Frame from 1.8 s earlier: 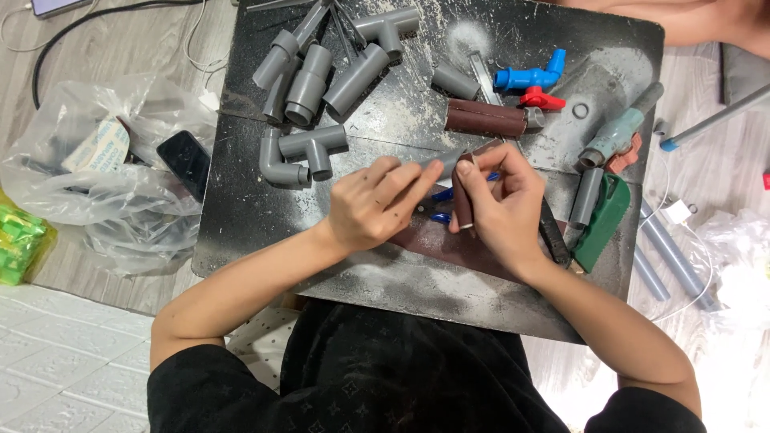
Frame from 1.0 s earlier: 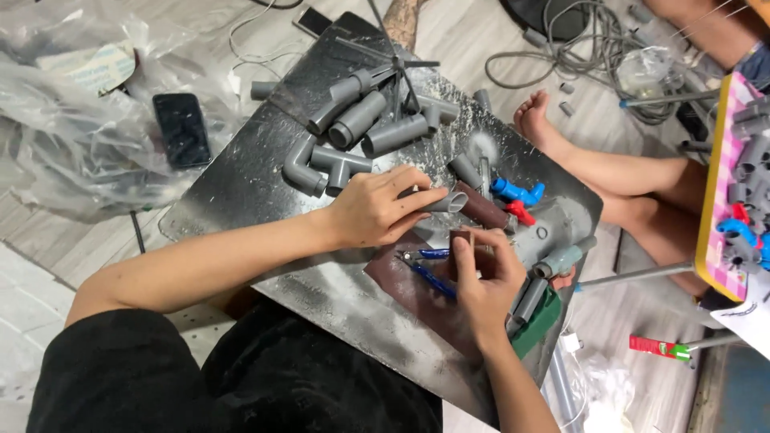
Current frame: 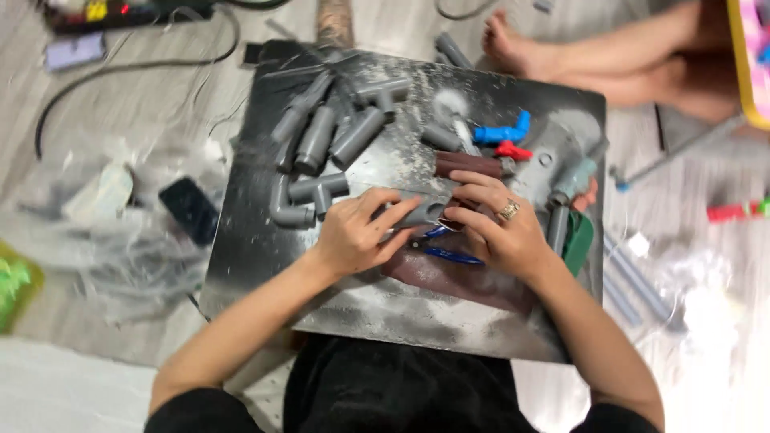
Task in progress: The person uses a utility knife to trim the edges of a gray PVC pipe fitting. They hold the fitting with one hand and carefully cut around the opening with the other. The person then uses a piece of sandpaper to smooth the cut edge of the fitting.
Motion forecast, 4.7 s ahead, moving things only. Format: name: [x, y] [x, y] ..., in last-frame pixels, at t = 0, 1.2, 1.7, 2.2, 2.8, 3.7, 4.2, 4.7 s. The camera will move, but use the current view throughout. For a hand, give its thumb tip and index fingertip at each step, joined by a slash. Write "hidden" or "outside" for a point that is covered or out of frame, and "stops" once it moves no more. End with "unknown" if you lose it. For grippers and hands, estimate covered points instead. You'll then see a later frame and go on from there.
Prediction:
gray PVC pipe with angled cut end: [409, 212] [423, 201] [413, 193] [413, 202] [408, 204] [411, 186] [412, 188] [411, 192]
small folded maroon sandpaper: [455, 216] [459, 215] [436, 209] [444, 206] [450, 208] [476, 204] [476, 199] [454, 208]
left hand: [416, 227]/[421, 198] [424, 218]/[436, 196] [415, 206]/[425, 183] [413, 212]/[422, 188] [417, 213]/[421, 190] [411, 198]/[408, 175] [408, 200]/[406, 177] [410, 203]/[408, 182]
right hand: [465, 209]/[443, 208] [472, 200]/[459, 212] [445, 194]/[437, 205] [442, 202]/[439, 200] [439, 212]/[437, 194] [455, 199]/[474, 189] [452, 196]/[473, 187] [432, 213]/[448, 201]

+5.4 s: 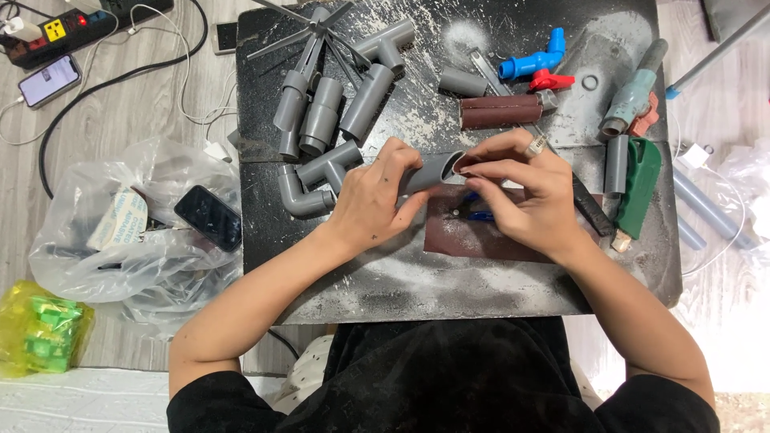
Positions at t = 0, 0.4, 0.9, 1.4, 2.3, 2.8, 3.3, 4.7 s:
gray PVC pipe with angled cut end: [425, 174] [432, 174] [441, 183] [445, 187] [444, 188] [440, 184] [436, 181] [444, 184]
small folded maroon sandpaper: [469, 172] [474, 175] [474, 188] [477, 187] [476, 189] [475, 184] [474, 182] [482, 180]
left hand: [429, 187]/[420, 164] [437, 188]/[442, 154] [445, 193]/[451, 162] [448, 198]/[454, 164] [444, 200]/[452, 166] [441, 195]/[448, 163] [438, 191]/[445, 158] [441, 193]/[451, 164]
right hand: [464, 175]/[462, 175] [470, 175]/[511, 122] [472, 168]/[478, 145] [471, 166]/[481, 148] [471, 170]/[486, 144] [469, 171]/[480, 149] [465, 171]/[475, 152] [473, 162]/[487, 145]

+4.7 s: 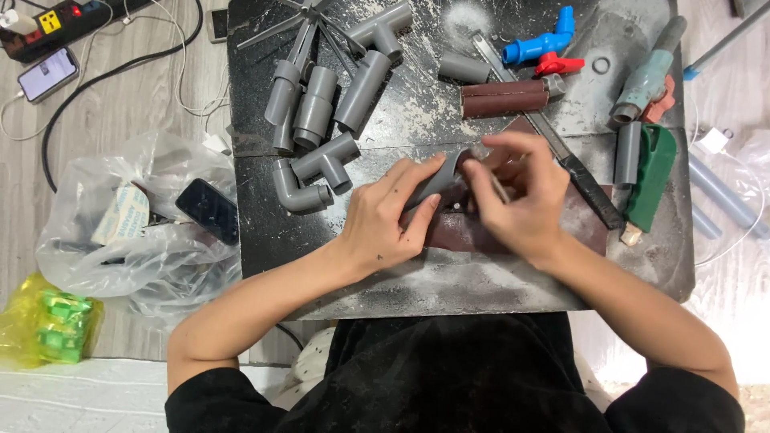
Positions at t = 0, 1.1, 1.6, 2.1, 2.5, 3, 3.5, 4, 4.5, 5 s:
gray PVC pipe with angled cut end: [438, 180] [423, 161] [421, 159] [422, 161] [422, 163] [420, 166] [405, 144] [404, 145] [403, 152] [409, 162]
small folded maroon sandpaper: [478, 176] [503, 159] [489, 178] [488, 173] [489, 171] [458, 180] [483, 149] [475, 163] [472, 195] [472, 195]
blue-handled flush cutters: hidden [467, 205] [467, 205] [467, 205] [467, 205] [467, 205] [467, 205] [482, 205] [492, 210] [535, 207]
left hand: [435, 190]/[444, 159] [418, 173]/[429, 138] [416, 174]/[427, 135] [420, 173]/[425, 132] [422, 175]/[426, 135] [420, 172]/[431, 133] [400, 154]/[413, 118] [398, 152]/[415, 120] [416, 163]/[415, 127] [419, 178]/[412, 148]
right hand: [468, 158]/[482, 139] [506, 145]/[529, 127] [469, 164]/[479, 144] [470, 160]/[474, 137] [476, 159]/[474, 147] [455, 173]/[443, 158] [512, 164]/[488, 93] [498, 218]/[465, 176] [522, 240]/[491, 157] [587, 234]/[511, 192]

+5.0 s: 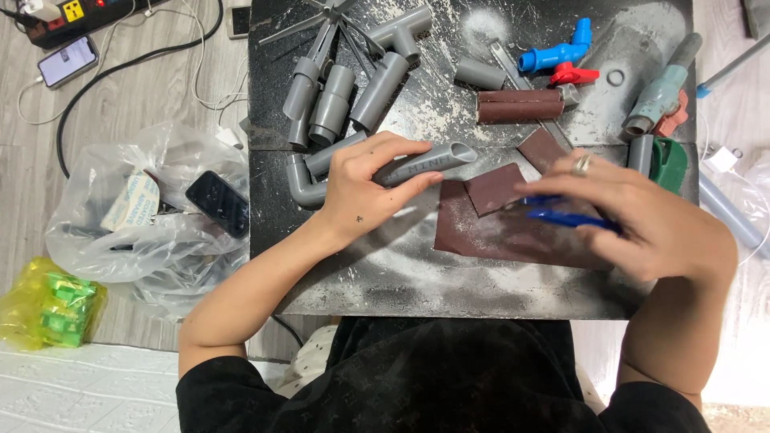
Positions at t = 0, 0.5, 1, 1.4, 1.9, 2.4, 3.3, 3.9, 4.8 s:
gray PVC pipe with angled cut end: [426, 162] [430, 175] [433, 179] [433, 180] [434, 182] [436, 184] [436, 181] [436, 181] [430, 168]
blue-handled flush cutters: [556, 210] [522, 184] [522, 186] [520, 189] [520, 190] [521, 191] [521, 188] [519, 189] [541, 171]
left hand: [435, 178]/[430, 148] [440, 188]/[439, 161] [441, 193]/[443, 166] [442, 196]/[443, 168] [443, 196]/[444, 169] [443, 198]/[447, 171] [443, 197]/[445, 166] [442, 197]/[446, 169] [439, 181]/[437, 151]
right hand: [602, 242]/[527, 196] [503, 188]/[511, 159] [504, 194]/[511, 165] [504, 196]/[509, 170] [504, 197]/[502, 174] [507, 197]/[505, 179] [503, 196]/[505, 168] [500, 198]/[503, 167] [515, 176]/[525, 142]

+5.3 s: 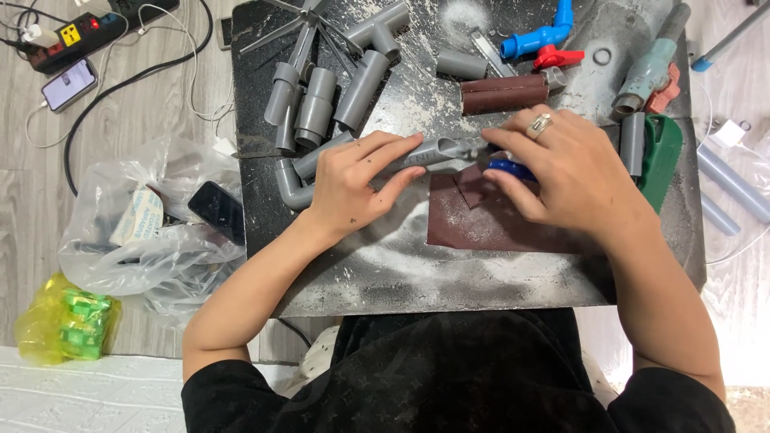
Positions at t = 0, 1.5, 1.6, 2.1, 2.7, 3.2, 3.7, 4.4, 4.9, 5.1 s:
blue-handled flush cutters: [504, 161] [488, 168] stops
right hand: [492, 168]/[487, 130] [484, 175]/[480, 147] [482, 174]/[480, 146] [485, 175]/[481, 150] [479, 172]/[492, 147] [473, 172]/[489, 154] [471, 178]/[482, 148] [472, 171]/[481, 137] stops

